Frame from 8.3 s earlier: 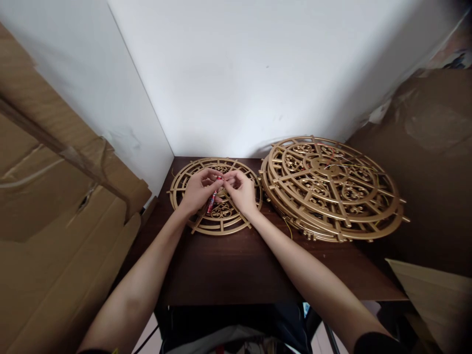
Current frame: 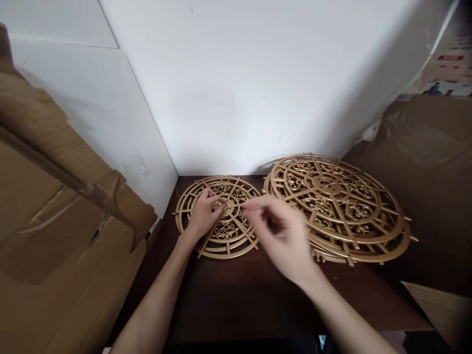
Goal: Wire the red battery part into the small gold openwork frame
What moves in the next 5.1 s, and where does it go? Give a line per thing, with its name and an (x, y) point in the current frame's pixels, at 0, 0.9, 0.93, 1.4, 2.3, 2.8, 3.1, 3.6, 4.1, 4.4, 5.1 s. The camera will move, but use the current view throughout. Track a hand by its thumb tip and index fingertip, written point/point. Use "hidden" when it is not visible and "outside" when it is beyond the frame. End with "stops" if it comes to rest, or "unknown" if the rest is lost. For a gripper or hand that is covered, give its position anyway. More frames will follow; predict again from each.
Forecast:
red battery pack: (211, 195) hidden hidden hidden hidden (204, 209) (201, 225) (202, 222) (212, 203) stops

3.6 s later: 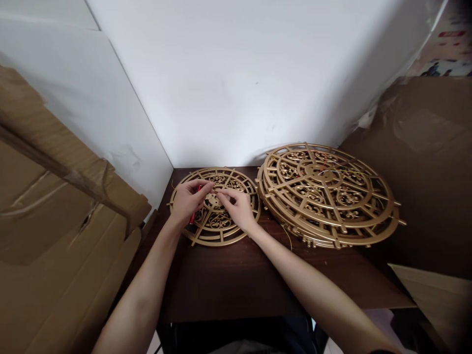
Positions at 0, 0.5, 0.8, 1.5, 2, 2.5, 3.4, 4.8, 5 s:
red battery pack: (195, 211) (204, 193) (204, 193) (202, 192) (205, 192) (204, 193) (200, 188) (204, 199) (205, 200)
left hand: (215, 184)/(214, 188) (220, 188)/(219, 193) (219, 189)/(219, 190) (219, 188)/(218, 187) (220, 189)/(220, 186) (219, 189)/(219, 185) (211, 184)/(212, 178) (224, 193)/(221, 188) (224, 193)/(222, 187)
right hand: (217, 194)/(212, 194) (221, 192)/(219, 194) (223, 190)/(222, 194) (221, 191)/(220, 194) (224, 189)/(224, 192) stops

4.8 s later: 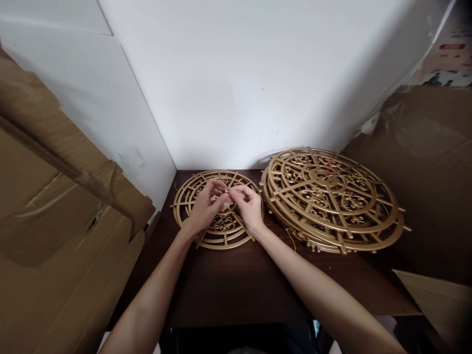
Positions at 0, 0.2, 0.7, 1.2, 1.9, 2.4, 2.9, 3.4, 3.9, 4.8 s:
left hand: (229, 196)/(226, 191) (229, 196)/(227, 190) (229, 196)/(229, 191) (230, 196)/(229, 192) (204, 182)/(201, 181) (206, 183)/(203, 184) (208, 183)/(204, 184) (204, 185)/(201, 188) (201, 185)/(203, 186) (197, 184)/(197, 185)
right hand: (230, 191)/(231, 192) (230, 191)/(231, 192) (230, 191)/(231, 193) (230, 191)/(230, 193) (210, 219)/(212, 222) (210, 220)/(212, 225) (210, 220)/(215, 225) (213, 220)/(217, 226) (217, 218)/(220, 223) (213, 220)/(219, 229)

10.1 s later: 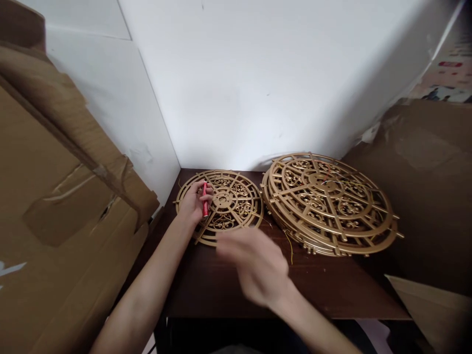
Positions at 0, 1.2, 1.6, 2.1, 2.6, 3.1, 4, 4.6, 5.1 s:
red battery pack: (205, 200) (210, 221) (208, 215) (207, 215) (207, 214) (211, 203) (212, 218) (210, 213) (212, 209)
thin gold wire lead: hidden (233, 194) (227, 194) (223, 193) (220, 177) (221, 202) (233, 194) (230, 196) (229, 197)
left hand: (207, 184)/(205, 183) (237, 200)/(235, 198) (228, 189)/(226, 190) (224, 186)/(224, 186) (225, 187)/(227, 187) (228, 192)/(228, 181) (235, 192)/(233, 196) (232, 192)/(229, 195) (231, 191)/(228, 192)

